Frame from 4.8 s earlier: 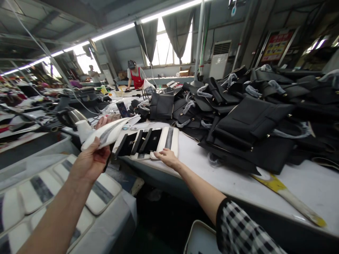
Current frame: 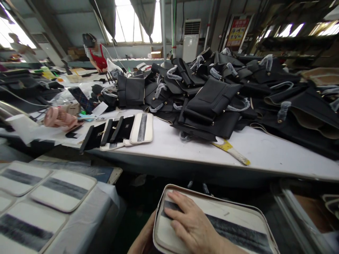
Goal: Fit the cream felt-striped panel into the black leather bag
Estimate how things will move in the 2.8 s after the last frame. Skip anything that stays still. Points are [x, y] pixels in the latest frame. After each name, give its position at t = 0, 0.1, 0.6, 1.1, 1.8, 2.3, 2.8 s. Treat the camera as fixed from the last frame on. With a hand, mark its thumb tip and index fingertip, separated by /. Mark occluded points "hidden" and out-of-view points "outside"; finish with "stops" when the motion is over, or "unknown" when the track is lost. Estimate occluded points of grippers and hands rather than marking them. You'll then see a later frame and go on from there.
black leather bag: [212, 233] [211, 233] [212, 239] [213, 245] [213, 243] [218, 244] [216, 243]
right hand: [170, 228]/[162, 210] [168, 224]/[164, 202] [165, 215]/[164, 196] [162, 221]/[165, 196] [160, 220]/[166, 196] [162, 220]/[166, 196] [173, 221]/[168, 194]

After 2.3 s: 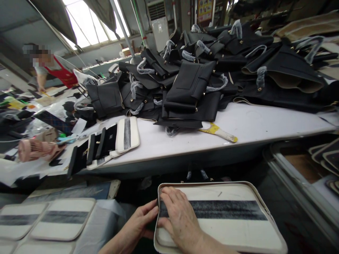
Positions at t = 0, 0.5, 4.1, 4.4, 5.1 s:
cream panel with grey stripe: [216, 212] [217, 210] [214, 205] [210, 204] [210, 202]
black leather bag: [215, 229] [215, 227] hidden [216, 201] [214, 193]
left hand: [160, 205]/[166, 196] [161, 205]/[164, 196] [256, 240]/[271, 228] [262, 232]/[271, 220] [262, 235]/[268, 220]
right hand: [158, 222]/[158, 198] [168, 222]/[159, 196] unknown

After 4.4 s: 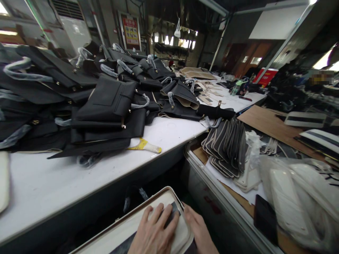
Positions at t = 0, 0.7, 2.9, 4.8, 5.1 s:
black leather bag: [138, 229] [137, 220] [128, 228] [137, 215] [139, 213]
right hand: [182, 210]/[176, 202] [180, 210]/[174, 206] [175, 214]/[179, 204] [133, 203]/[141, 203] [134, 202]/[141, 202]

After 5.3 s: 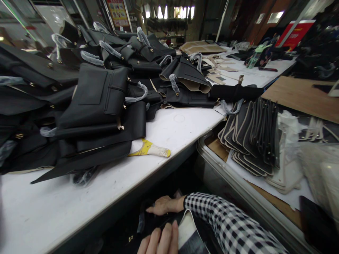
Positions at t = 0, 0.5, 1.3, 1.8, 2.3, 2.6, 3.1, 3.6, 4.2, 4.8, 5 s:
black leather bag: [154, 226] [140, 241] outside outside outside outside outside outside outside outside outside
right hand: [147, 213]/[155, 210] [135, 203]/[147, 209] [127, 242]/[136, 244] outside outside outside outside outside outside outside outside

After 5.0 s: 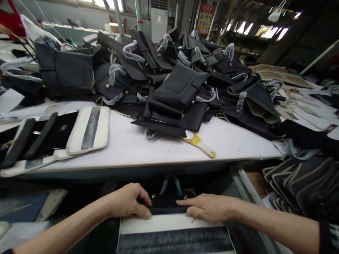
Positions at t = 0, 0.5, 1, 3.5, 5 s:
cream panel with grey stripe: [174, 239] [174, 242] [177, 247] [177, 252] outside
black leather bag: [171, 207] [171, 213] [171, 212] outside outside
left hand: [147, 219]/[150, 211] [158, 216]/[155, 219] [149, 218]/[133, 224] outside unknown
right hand: [187, 212]/[177, 203] [168, 214]/[159, 202] [177, 214]/[170, 204] unknown

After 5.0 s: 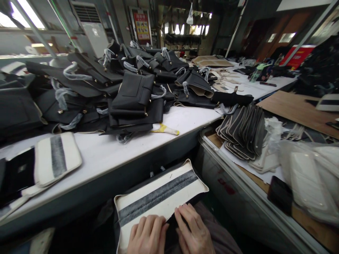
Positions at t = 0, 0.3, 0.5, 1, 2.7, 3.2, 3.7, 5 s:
cream panel with grey stripe: [159, 198] [160, 197] [159, 196] [159, 196] hidden hidden [159, 190] [194, 187]
black leather bag: [167, 222] [166, 228] [164, 229] [159, 230] hidden hidden [154, 177] [182, 181]
right hand: [183, 227]/[176, 212] [182, 231]/[172, 218] [180, 235]/[170, 224] [170, 237]/[161, 225] unknown

